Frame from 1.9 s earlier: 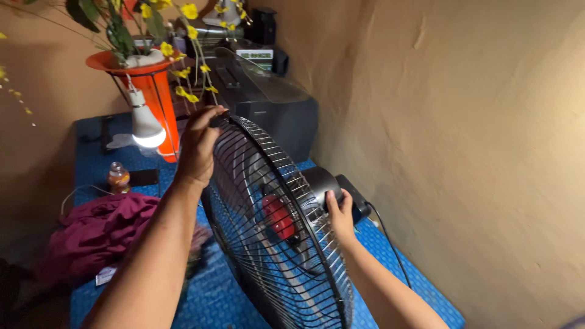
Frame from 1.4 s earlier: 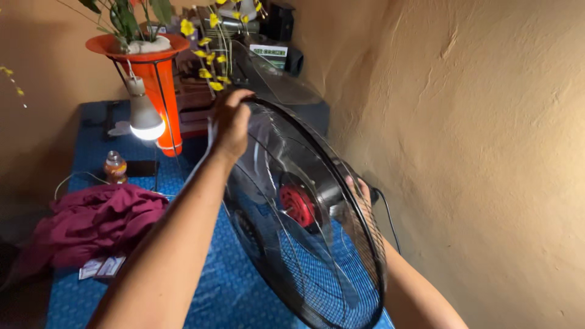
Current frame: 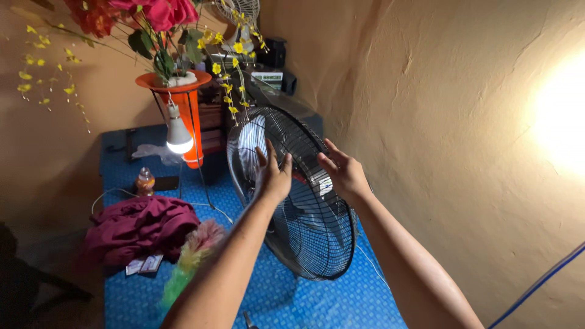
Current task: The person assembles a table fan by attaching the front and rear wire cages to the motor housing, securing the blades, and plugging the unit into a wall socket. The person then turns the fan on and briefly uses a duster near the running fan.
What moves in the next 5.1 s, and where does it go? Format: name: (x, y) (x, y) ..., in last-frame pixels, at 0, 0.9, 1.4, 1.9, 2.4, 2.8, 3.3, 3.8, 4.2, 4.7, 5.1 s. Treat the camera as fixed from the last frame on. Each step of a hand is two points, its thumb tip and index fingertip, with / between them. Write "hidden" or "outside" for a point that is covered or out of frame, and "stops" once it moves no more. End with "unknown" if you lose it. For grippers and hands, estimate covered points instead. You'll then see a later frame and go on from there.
black wire-cage electric fan: (292, 190) (295, 199) (294, 189) (292, 187) (292, 187) (296, 186) (291, 179) (292, 176) (289, 183) stops
black power cord with plug: (380, 201) (380, 201) (380, 201) (380, 201) (380, 201) (380, 201) (380, 201) (380, 201) (380, 201) (380, 201) (453, 313)
left hand: (291, 154)/(265, 137) (287, 177)/(246, 172) (294, 171)/(262, 155) (283, 178)/(258, 151) (296, 182)/(266, 145) (309, 197)/(280, 147) (310, 187)/(277, 154) (307, 211)/(277, 177) (371, 307)/(375, 300) (423, 325)/(426, 319) (423, 327)/(419, 318)
right hand: (319, 156)/(328, 138) (324, 194)/(334, 172) (335, 177)/(349, 161) (338, 168)/(343, 155) (339, 163)/(341, 149) (351, 173)/(351, 160) (347, 194)/(358, 171) (370, 223)/(380, 203) (445, 283)/(434, 292) outside outside

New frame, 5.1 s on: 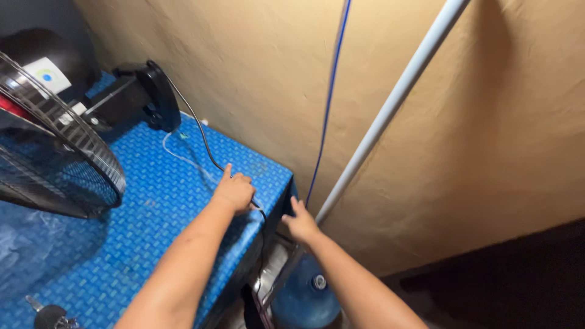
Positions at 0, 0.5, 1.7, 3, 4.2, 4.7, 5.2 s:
black power cord with plug: (239, 187) (239, 120) (314, 49) outside outside outside outside
left hand: (251, 205)/(249, 199) (205, 99)/(196, 81) (319, 204)/(311, 168) unknown
right hand: (282, 215)/(294, 194) (259, 178)/(259, 189) (305, 37)/(289, 62) unknown

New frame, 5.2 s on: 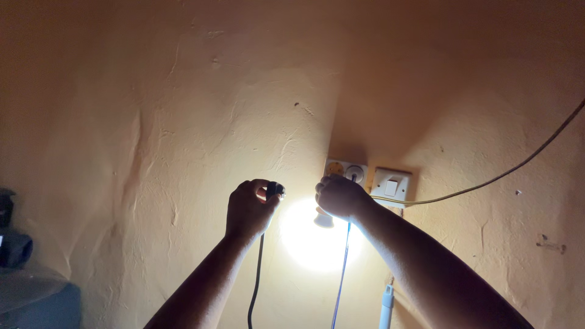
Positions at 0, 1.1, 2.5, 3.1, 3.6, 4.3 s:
black power cord with plug: (260, 260) (246, 251) (262, 251) (274, 250) (285, 258) (314, 255)
light bulb in plug-in holder: (324, 219) (338, 132) (336, 138) (337, 136) (338, 140) (341, 139)
left hand: (277, 197)/(272, 189) (261, 184)/(255, 180) (281, 197)/(271, 189) (292, 197)/(283, 190) (306, 196)/(298, 190) (335, 193)/(327, 188)
right hand: (332, 200)/(332, 199) (335, 166)/(347, 168) (314, 165)/(342, 170) (330, 164)/(345, 167) (348, 153)/(357, 167) (360, 165)/(365, 172)

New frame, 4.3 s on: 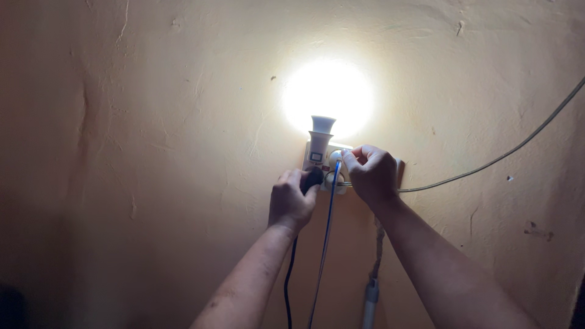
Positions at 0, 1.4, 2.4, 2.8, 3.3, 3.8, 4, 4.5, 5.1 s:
black power cord with plug: (292, 256) (303, 249) outside stops
left hand: (316, 183)/(307, 177) (317, 175)/(304, 170) outside outside outside outside outside outside outside
right hand: (344, 151)/(350, 159) (345, 149)/(350, 154) outside outside outside outside outside outside outside

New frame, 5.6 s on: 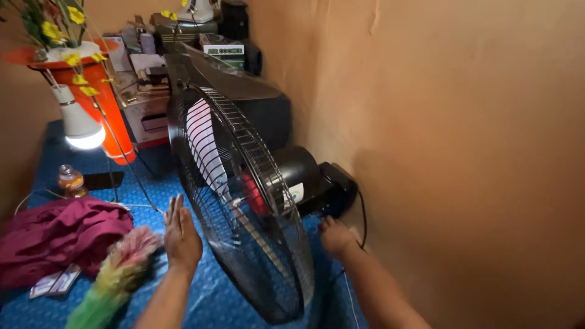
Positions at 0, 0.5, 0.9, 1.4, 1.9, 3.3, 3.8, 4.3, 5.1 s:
rainbow feather duster: (108, 292) (108, 292) (108, 292) (108, 292) (108, 292) (96, 317) (116, 306) (129, 318) outside
left hand: (184, 210)/(179, 196) (184, 217)/(188, 204) (180, 218)/(181, 211) (177, 219)/(175, 212) (124, 244)/(104, 233) outside outside outside outside
right hand: (324, 234)/(323, 228) (319, 225)/(323, 222) (317, 224)/(319, 220) (318, 228)/(319, 218) (325, 232)/(333, 232) outside outside outside outside

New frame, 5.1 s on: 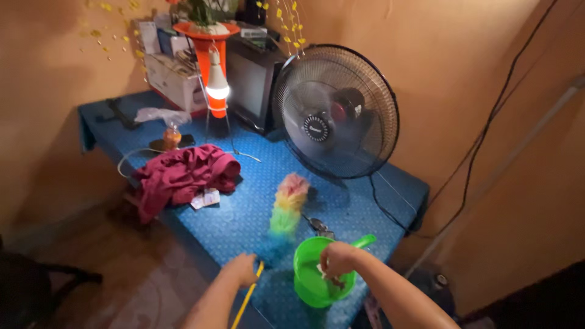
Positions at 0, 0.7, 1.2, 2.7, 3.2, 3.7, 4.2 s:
left hand: (257, 280)/(256, 260) (256, 212)/(251, 213) (213, 196)/(210, 184) (238, 155)/(246, 140) (236, 147)/(243, 127) (237, 144)/(242, 127) (249, 139)/(252, 132)
right hand: (327, 277)/(326, 271) (315, 209)/(308, 201) (282, 189)/(283, 188) (326, 190)/(331, 158) (317, 178)/(316, 180) (315, 176)/(311, 193) (328, 175)/(321, 201)

